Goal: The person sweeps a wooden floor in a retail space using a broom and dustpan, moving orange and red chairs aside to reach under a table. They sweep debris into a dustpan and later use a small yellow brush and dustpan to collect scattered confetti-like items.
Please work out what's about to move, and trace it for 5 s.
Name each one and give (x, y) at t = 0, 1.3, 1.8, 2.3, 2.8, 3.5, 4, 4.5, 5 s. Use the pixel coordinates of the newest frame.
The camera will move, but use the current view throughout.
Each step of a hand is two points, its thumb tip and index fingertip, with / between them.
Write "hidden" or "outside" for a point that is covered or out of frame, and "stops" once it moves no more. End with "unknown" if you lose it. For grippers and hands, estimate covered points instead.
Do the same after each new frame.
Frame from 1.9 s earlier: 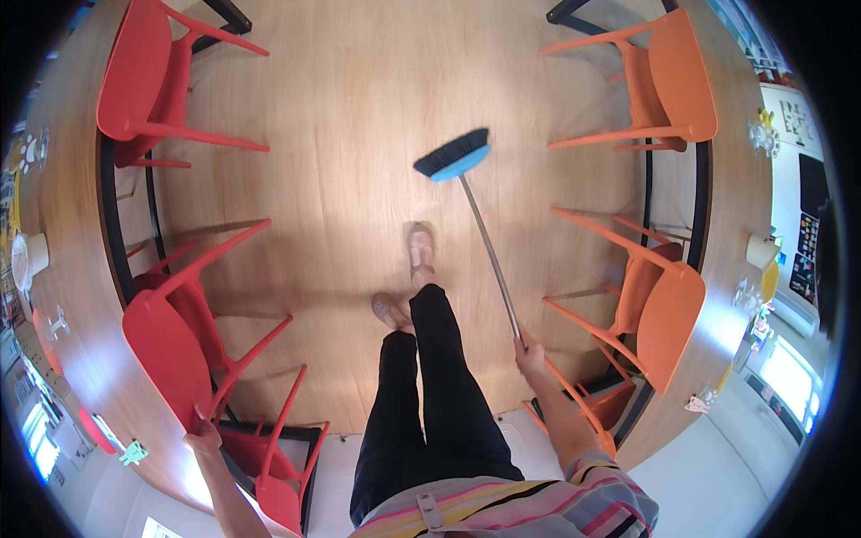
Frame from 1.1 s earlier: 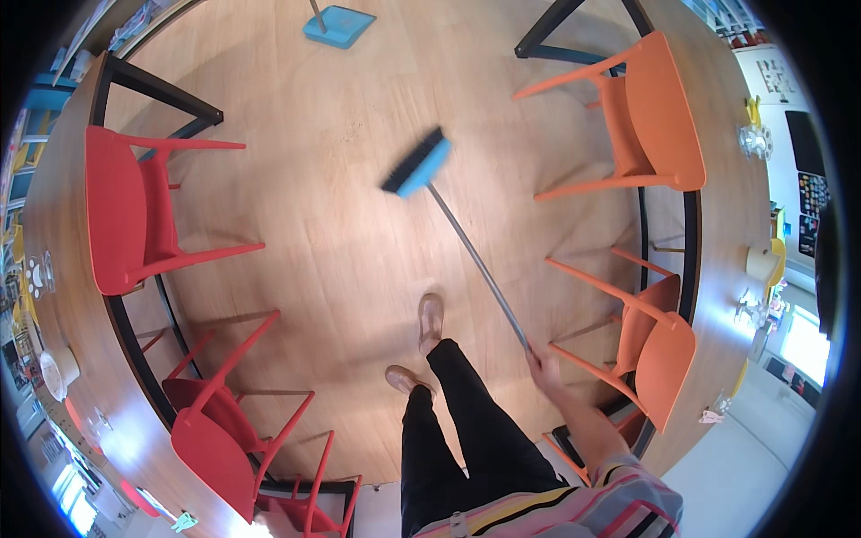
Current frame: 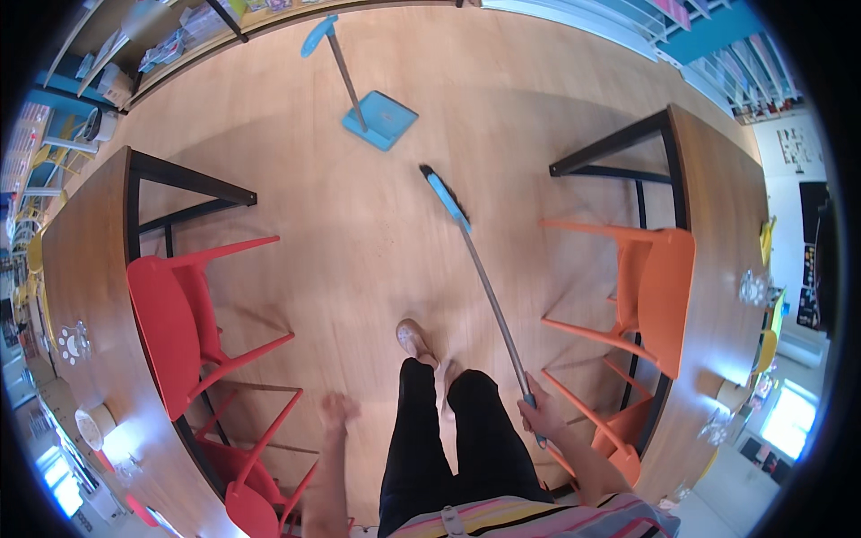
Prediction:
blue long-handled broom: (449, 202) (399, 74) (306, 181) (337, 246) (419, 155) (356, 256) (288, 206) (317, 280) (355, 257)
blue long-handled dustpan: (378, 120) (354, 179) (347, 325) (366, 363) (368, 351) (362, 354) (357, 357) (355, 370) (345, 350)
left hand: (337, 393)/(340, 393) (290, 320)/(291, 318) (342, 479)/(346, 476) (364, 493)/(364, 491) (365, 487)/(363, 484) (367, 484)/(364, 483) (369, 485)/(364, 484) (370, 491)/(366, 490) (365, 478)/(361, 477)
right hand: (525, 401)/(531, 372) (491, 198)/(486, 175) (446, 263)/(430, 241) (527, 320)/(507, 299) (483, 233)/(483, 215) (475, 383)/(469, 353) (415, 285)/(405, 263) (496, 242)/(461, 242) (525, 141)/(488, 161)

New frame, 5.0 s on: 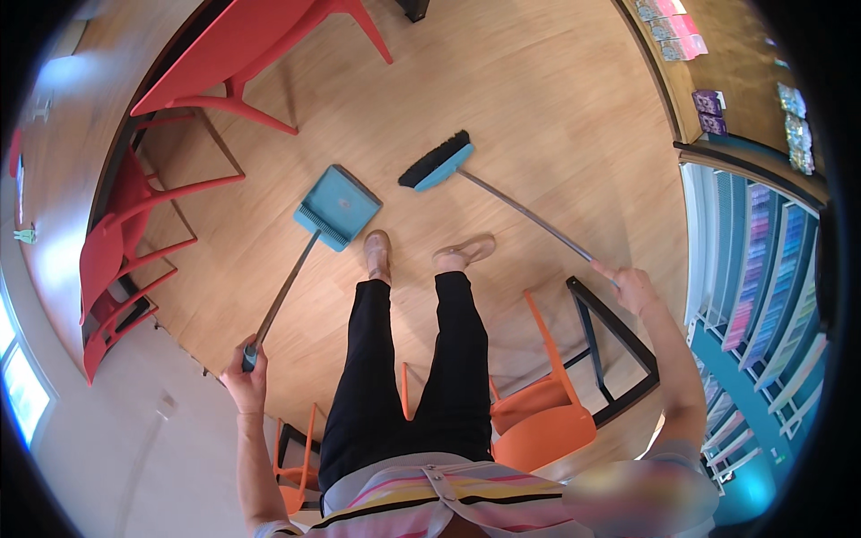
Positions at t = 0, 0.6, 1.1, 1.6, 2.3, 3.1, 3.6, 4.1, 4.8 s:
blue long-handled broom: (443, 167) (469, 156) (474, 175) (490, 171) (593, 262) (621, 346) (671, 315) (685, 304) (662, 338)
blue long-handled dustpan: (338, 208) (358, 203) (354, 202) (362, 196) (513, 161) (561, 228) stops
left hand: (257, 347)/(252, 340) (272, 333)/(267, 326) (263, 324)/(259, 316) (264, 316)/(259, 308) (485, 217)/(479, 199) (609, 264)/(611, 253) (627, 113)/(610, 108) (695, 119)/(682, 110) (733, 183)/(727, 174)
right hand: (622, 288)/(596, 263) (584, 347)/(581, 319) (482, 370)/(491, 343) (484, 387)/(496, 361) (523, 393)/(528, 376) (547, 376)/(546, 365) (621, 364)/(615, 355) (651, 347)/(656, 344) (620, 381)/(623, 378)

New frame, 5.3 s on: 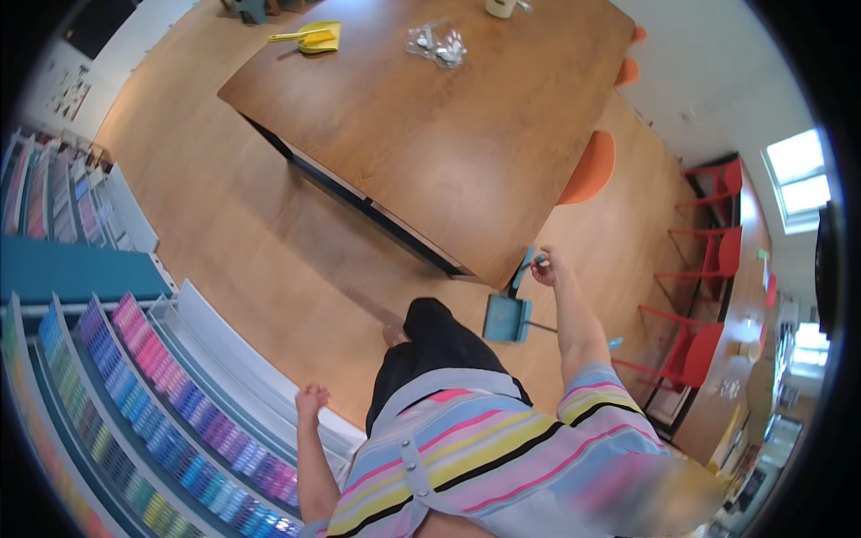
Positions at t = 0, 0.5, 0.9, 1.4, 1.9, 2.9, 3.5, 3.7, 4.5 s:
blue long-handled broom: (522, 270) (523, 293) (525, 260) stops
small yellow dustpan: (318, 39) (318, 39) (318, 39) (318, 39) (317, 36) (473, 414) (593, 429) (610, 429) (595, 346)
small yellow hand brush: (307, 35) (307, 35) (307, 35) (307, 35) (312, 34) (459, 446) (585, 503) (618, 473) (621, 352)
left hand: (318, 380)/(321, 382) (273, 261)/(271, 263) (246, 126)/(241, 108) (284, 54)/(285, 46) (304, 71)/(301, 74) (428, 390)/(410, 405) (556, 426)/(555, 418) (574, 425)/(573, 417) (570, 365)/(567, 359)
right hand: (547, 244)/(543, 256) (548, 251)/(528, 266) (554, 335)/(548, 334) (406, 270)/(401, 272) (330, 133)/(332, 130) (424, 419)/(423, 423) (560, 488)/(558, 487) (597, 461)/(592, 462) (604, 364)/(603, 366)

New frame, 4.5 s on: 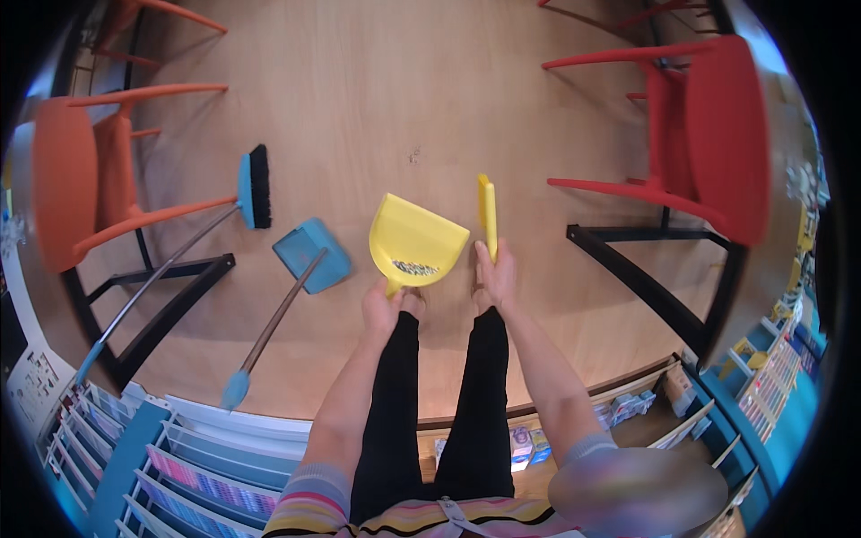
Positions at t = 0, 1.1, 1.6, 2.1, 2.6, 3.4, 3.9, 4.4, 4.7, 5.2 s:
small yellow dustpan: (416, 242) (400, 184) (393, 196) (394, 192) (390, 197) (382, 207) (384, 198) (381, 197) (398, 202) (452, 238)
small yellow hand brush: (488, 215) (406, 200) (469, 167) (405, 198) (396, 138) (460, 176) (393, 219) (394, 194) (436, 184) (435, 161)
left hand: (402, 290)/(393, 283) (392, 226)/(384, 222) (384, 237)/(376, 230) (390, 233)/(382, 229) (394, 239)/(385, 238) (376, 252)/(368, 247) (380, 241)/(372, 237) (381, 239)/(372, 237) (394, 245)/(386, 240) (438, 281)/(429, 272)
right hand: (480, 245)/(489, 244) (441, 219)/(436, 204) (476, 191)/(483, 183) (440, 208)/(436, 193) (426, 152)/(424, 139) (475, 204)/(479, 194) (433, 233)/(427, 218) (431, 208)/(425, 194) (451, 218)/(452, 207) (446, 180)/(454, 190)

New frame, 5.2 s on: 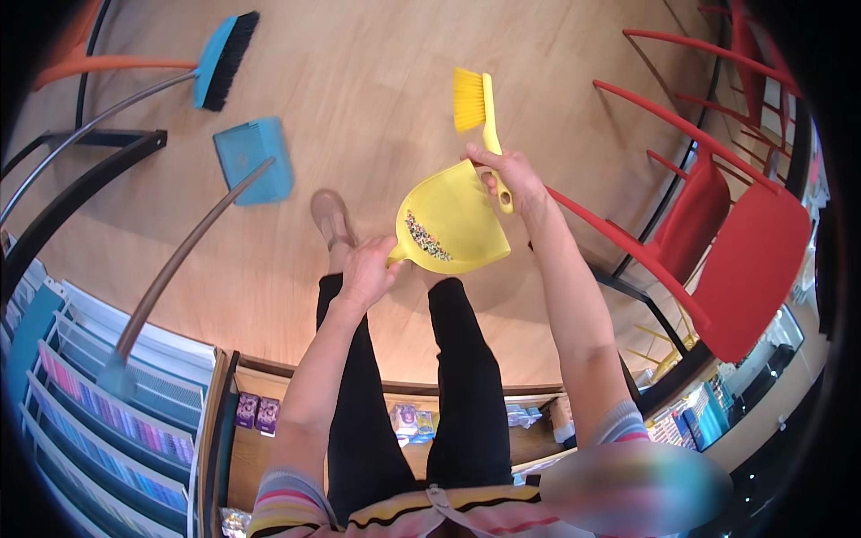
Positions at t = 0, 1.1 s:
small yellow dustpan: (452, 221) (306, 332)
small yellow hand brush: (484, 118) (289, 334)
left hand: (401, 260)/(394, 246) (297, 367)/(287, 359)
right hand: (473, 146)/(473, 162) (326, 346)/(322, 331)

